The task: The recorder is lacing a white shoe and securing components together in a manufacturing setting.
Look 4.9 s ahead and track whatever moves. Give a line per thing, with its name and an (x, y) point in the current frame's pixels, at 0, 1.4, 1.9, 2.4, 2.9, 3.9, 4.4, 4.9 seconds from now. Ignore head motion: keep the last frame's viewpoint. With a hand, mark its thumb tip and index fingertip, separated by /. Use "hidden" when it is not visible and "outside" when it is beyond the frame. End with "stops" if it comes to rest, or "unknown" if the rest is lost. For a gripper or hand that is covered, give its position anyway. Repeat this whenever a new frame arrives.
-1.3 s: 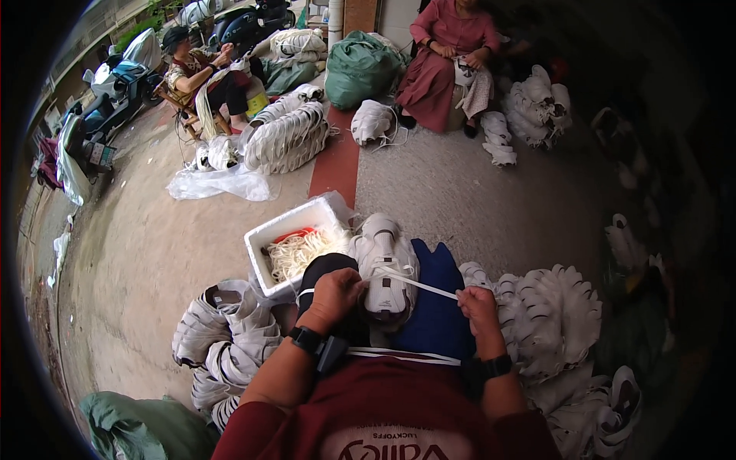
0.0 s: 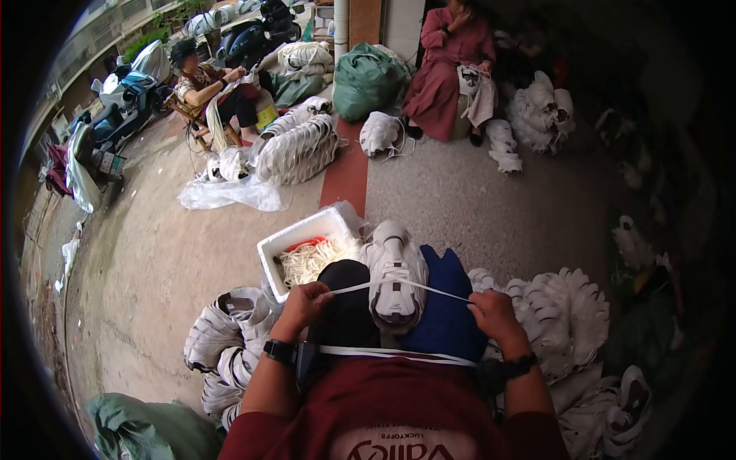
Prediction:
white shoe: (394, 277) (394, 277) (393, 273) (394, 273) (394, 270) (395, 272) (390, 259) (396, 268)
white shoelace: (397, 281) (395, 280) (395, 278) (396, 274) (396, 272) (399, 270) (403, 265) (397, 272)
left hand: (327, 304)/(323, 297) (228, 347)/(222, 349) (366, 302)/(361, 305) (376, 285)/(369, 287) (377, 273)/(375, 280) (386, 278)/(379, 280) (380, 281)/(378, 276) (381, 287)/(382, 278)
right hand: (471, 309)/(474, 302) (549, 339)/(551, 337) (425, 296)/(428, 296) (415, 277)/(422, 278) (414, 289)/(417, 281) (423, 286)/(423, 275) (388, 287)/(388, 281) (406, 331)/(406, 331)

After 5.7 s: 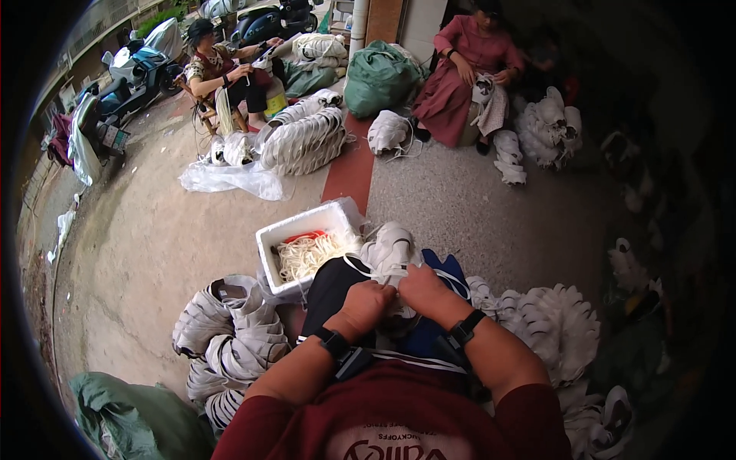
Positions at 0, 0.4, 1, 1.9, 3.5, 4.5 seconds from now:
white shoelace: (389, 273) (406, 275) (413, 284) (415, 287) (419, 284) (388, 279)
left hand: (388, 301)/(387, 298) (389, 301)/(387, 294) (384, 298)/(380, 297) (389, 290)/(388, 289) (402, 296)/(403, 289) (394, 327)/(392, 328)
right hand: (411, 292)/(412, 292) (422, 298)/(418, 301) (439, 302)/(435, 302) (437, 303)/(435, 302) (440, 304)/(437, 302) (409, 290)/(408, 290)

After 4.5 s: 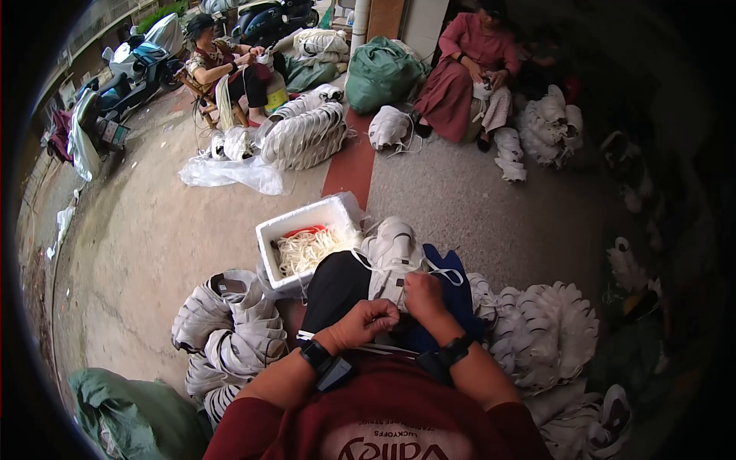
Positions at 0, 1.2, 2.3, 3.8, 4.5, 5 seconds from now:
white shoelace: (389, 274) (407, 269) (398, 283) (403, 274) (400, 285) (399, 281)
left hand: (395, 321)/(393, 322) (392, 289)/(390, 284) (219, 265)/(222, 275) (398, 268)/(389, 276) (354, 280)/(348, 276) (377, 286)/(378, 271)
right hand: (409, 285)/(408, 285) (404, 289)/(407, 284) (533, 309)/(530, 312) (418, 266)/(420, 270) (462, 298)/(466, 296) (412, 296)/(419, 278)

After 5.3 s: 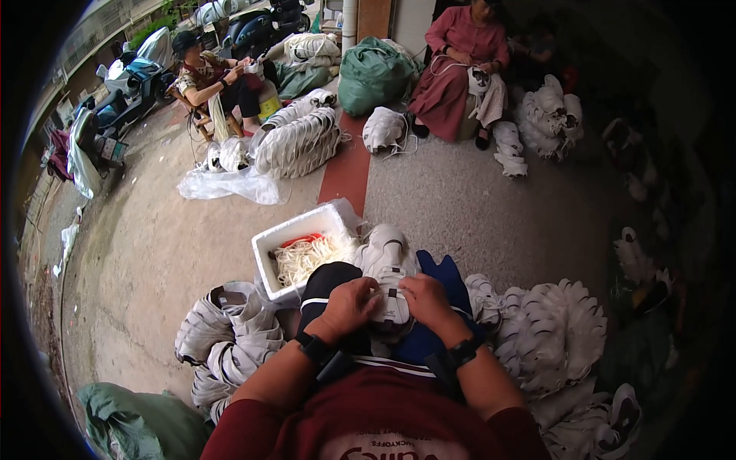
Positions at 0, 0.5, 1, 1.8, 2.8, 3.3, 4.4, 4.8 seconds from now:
left hand: (376, 300)/(375, 289) (374, 298)/(371, 292) (375, 300)/(371, 294) (377, 298)/(372, 294) (359, 329)/(349, 323) (382, 284)/(381, 283) stops
right hand: (404, 291)/(404, 285) (405, 290)/(405, 287) (409, 282)/(406, 279) (408, 281)/(411, 281) (410, 299)/(417, 286) (412, 294)/(420, 296) (412, 293)/(419, 299) (419, 293)/(420, 292)

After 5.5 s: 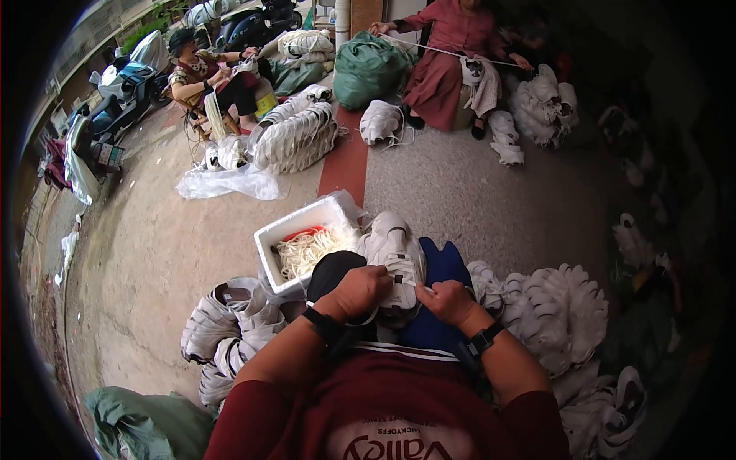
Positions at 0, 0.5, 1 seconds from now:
left hand: (385, 295)/(383, 287) (373, 315)/(366, 300) (303, 288)/(304, 287)
right hand: (427, 292)/(419, 287) (435, 286)/(425, 278) (480, 291)/(481, 290)

